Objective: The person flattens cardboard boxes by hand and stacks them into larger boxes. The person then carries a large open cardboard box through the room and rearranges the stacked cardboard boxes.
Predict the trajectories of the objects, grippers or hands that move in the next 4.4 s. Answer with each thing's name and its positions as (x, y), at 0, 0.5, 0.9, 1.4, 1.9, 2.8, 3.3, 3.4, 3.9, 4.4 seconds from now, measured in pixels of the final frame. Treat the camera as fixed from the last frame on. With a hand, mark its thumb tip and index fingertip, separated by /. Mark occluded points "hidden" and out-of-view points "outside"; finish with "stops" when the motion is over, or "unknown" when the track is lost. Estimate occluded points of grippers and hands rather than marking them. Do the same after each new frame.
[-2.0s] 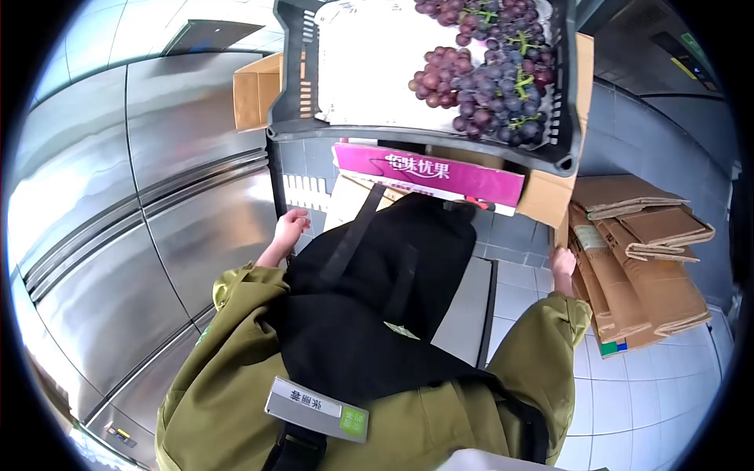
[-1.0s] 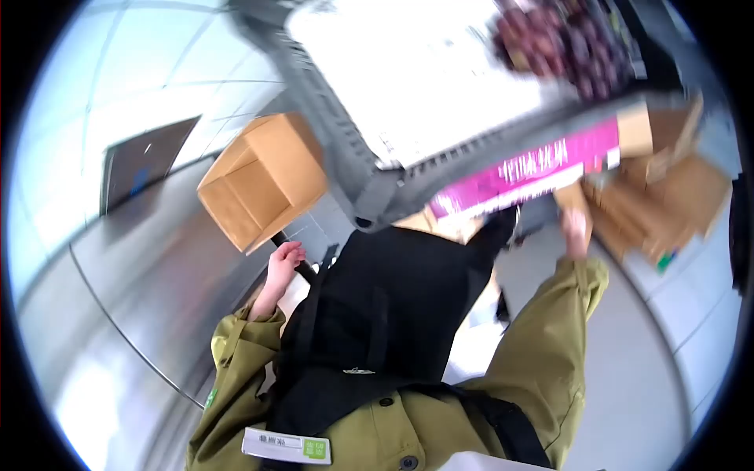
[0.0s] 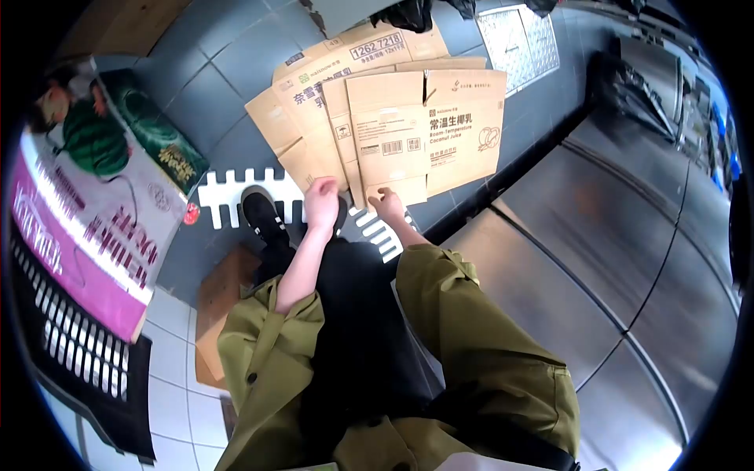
flattened coconut juice carton: (342, 124) (342, 118) (385, 114) (396, 159) (356, 226) (360, 465) (380, 464) (369, 443) (415, 437) hidden
flattened coconut juice carton: (426, 132) (417, 130) (439, 135) (428, 145) (458, 126) stops
left hand: (331, 182)/(330, 180) (361, 147)/(352, 147) (401, 160)/(395, 155) (388, 210)/(378, 200) (285, 368)/(254, 334) outside outside outside unknown
right hand: (367, 198)/(379, 188) (380, 153)/(407, 144) (393, 181)/(408, 157) (413, 212)/(441, 183) (432, 204)/(453, 177) (429, 375)/(451, 312) (394, 396)/(416, 342) (390, 396)/(400, 337) (444, 342)/(465, 321) (706, 315)/(721, 274)

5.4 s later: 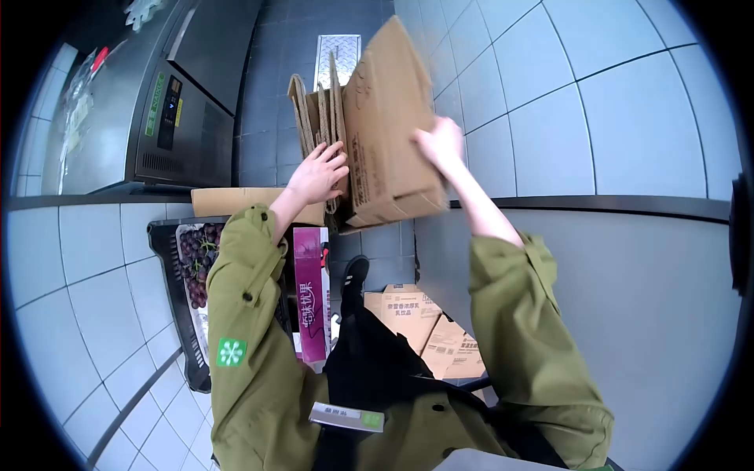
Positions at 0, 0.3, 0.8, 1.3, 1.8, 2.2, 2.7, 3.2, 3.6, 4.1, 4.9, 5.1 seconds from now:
flattened coconut juice carton: (391, 135) (362, 147) (414, 202) stops
flattened coconut juice carton: (454, 351) (454, 351) (454, 351) (454, 351) (453, 350) (461, 388) (456, 417) (477, 412) (452, 432) (467, 355) (487, 263) (462, 253)
left hand: (338, 191)/(341, 170) (342, 187)/(344, 169) (381, 289)/(380, 281) (423, 382)/(422, 380) (431, 357)/(428, 355) (438, 384)/(437, 376) (426, 438)/(421, 428) (438, 447)/(434, 440) (420, 402)/(416, 399) (461, 330)/(457, 330) (419, 265)/(419, 254) (425, 260)/(419, 254)
right hand: (419, 134)/(427, 130) (364, 141)/(371, 139) (410, 328)/(416, 317) (395, 423)/(395, 423) (409, 413)/(412, 411) (422, 426)/(415, 417) (457, 413)/(451, 410) (462, 394)/(459, 387) (454, 442)/(458, 426) (465, 379)/(471, 377) (511, 287)/(513, 281) (487, 267)/(491, 262)

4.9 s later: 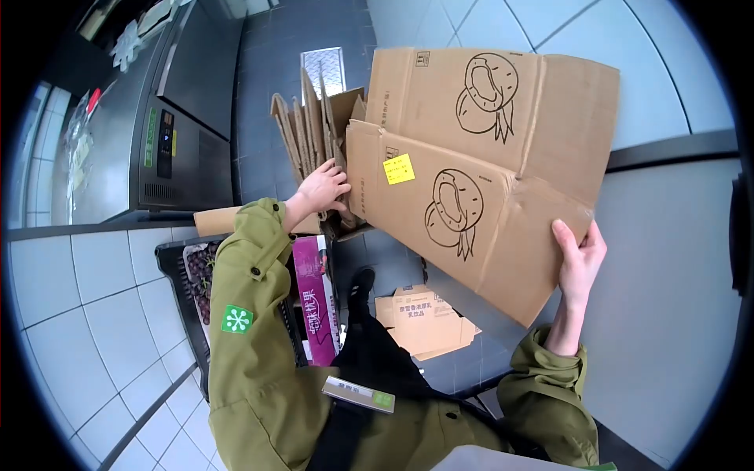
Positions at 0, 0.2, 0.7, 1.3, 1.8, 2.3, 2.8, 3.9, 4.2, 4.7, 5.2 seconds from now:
flattened coconut juice carton: (483, 171) (425, 161) (363, 145) hidden hidden hidden hidden hidden hidden hidden hidden
flattened milk drink cartons with purple print: (426, 321) (426, 321) (426, 321) (426, 321) (426, 321) (437, 320) (442, 324) (462, 436) (466, 385) (528, 286) (384, 177)
left hand: (346, 208)/(345, 188) (357, 198)/(345, 188) (376, 217)/(374, 209) (385, 367)/(386, 364) (401, 347)/(400, 346) (403, 321)/(389, 315) (408, 321)/(400, 316) (413, 426)/(397, 408) (373, 318)/(354, 290) (417, 231)/(399, 204) (327, 201)/(333, 186)
right hand: (558, 218)/(562, 202) (480, 176)/(493, 165) (353, 124)/(364, 123) (437, 374)/(437, 371) (436, 370)/(434, 371) (445, 350)/(443, 359) (450, 348)/(447, 346) outside outside (571, 284)/(575, 240) (320, 95)/(337, 92)

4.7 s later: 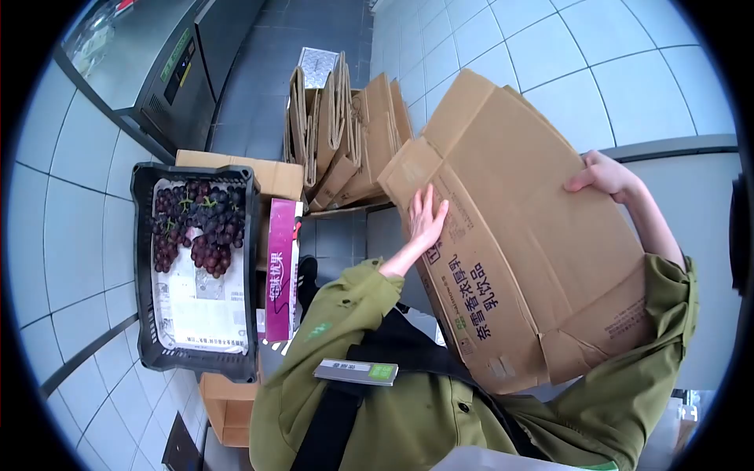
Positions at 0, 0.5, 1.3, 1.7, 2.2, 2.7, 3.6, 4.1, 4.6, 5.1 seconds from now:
large open cardboard box filled with folded cardboard: (348, 159) (348, 159) (348, 159) (348, 159) (348, 159) (348, 159) (348, 159) (348, 159) (328, 206) (340, 210)
flattened milk drink cartons with purple print: (518, 235) (422, 164) (382, 122) (380, 109) (383, 129) (374, 105) (373, 119) (385, 154) stops
left hand: (442, 202)/(425, 183) (384, 162)/(375, 157) (398, 159)/(400, 117) (393, 121)/(386, 93) (388, 147)/(380, 148) (385, 102)/(380, 104) (392, 113)/(379, 108) (356, 144)/(354, 144) (316, 203)/(305, 207) (311, 204)/(306, 209)
right hand: (572, 186)/(565, 184) (416, 91)/(417, 94) (395, 70)/(403, 64) (390, 60)/(395, 64) (416, 133)/(421, 130) (418, 89)/(417, 92) (426, 130)/(431, 126) (387, 218)/(393, 218) (377, 216)/(375, 212) (377, 233)/(378, 234)

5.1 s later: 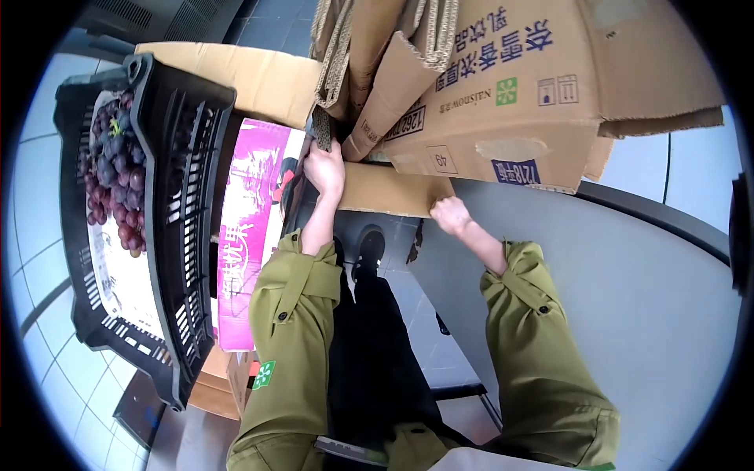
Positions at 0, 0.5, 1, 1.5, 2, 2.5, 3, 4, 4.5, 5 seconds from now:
large open cardboard box filled with folded cardboard: (389, 159) (379, 174) (331, 100) (331, 100) (331, 100) (331, 100) (387, 124) (423, 186) (446, 156) (469, 123)
left hand: (334, 139)/(325, 146) (328, 160)/(317, 165) (293, 287)/(287, 269) (261, 276)/(258, 256) (260, 282)/(262, 262) (297, 244)/(289, 223) (342, 141)/(312, 138) (362, 227)/(361, 223) (363, 180)/(365, 184) (486, 215)/(479, 218)
right hand: (441, 215)/(441, 217) (424, 238)/(420, 227) (286, 117)/(290, 100) (233, 141)/(233, 104) (250, 54)/(279, 48) (288, 127)/(296, 103) (414, 190)/(420, 180) (451, 251)/(457, 243) (495, 166)/(499, 168) (490, 166)/(491, 170)

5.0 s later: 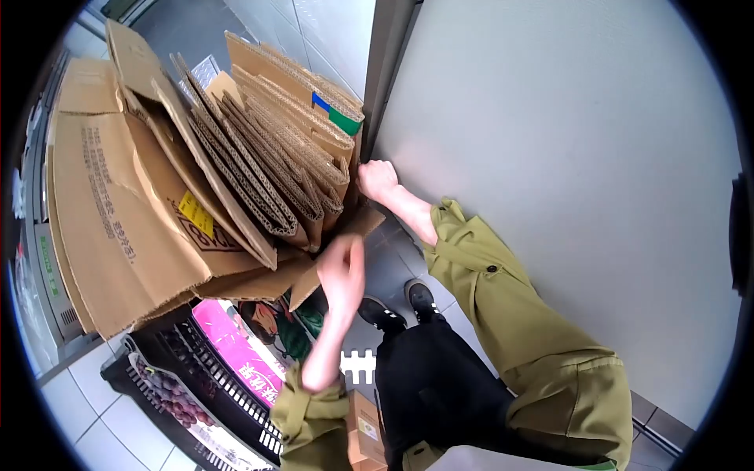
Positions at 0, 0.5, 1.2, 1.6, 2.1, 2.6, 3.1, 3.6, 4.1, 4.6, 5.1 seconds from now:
large open cardboard box filled with folded cardboard: (283, 200) (295, 191) (355, 257) (351, 325) (398, 382) (460, 385) (519, 361) (564, 354) (574, 336) (605, 294) (626, 249)
left hand: (354, 241)/(355, 247) (344, 112)/(351, 96) (409, 344)/(401, 339) (347, 359)/(356, 362) (401, 401)/(407, 399) (462, 406)/(466, 401) (511, 384)/(512, 380) (571, 333)/(569, 329) (654, 256)/(651, 256) (661, 247)/(659, 246) (674, 216)/(672, 215)
right hand: (360, 180)/(367, 179) (359, 186)/(368, 188) (424, 268)/(432, 264) (448, 281)/(455, 273) (463, 320)/(467, 313) (495, 342)/(497, 337) (544, 314)/(546, 309) (566, 315)/(561, 315) (564, 311)/(559, 307) (596, 270)/(592, 266) (626, 223)/(622, 220)

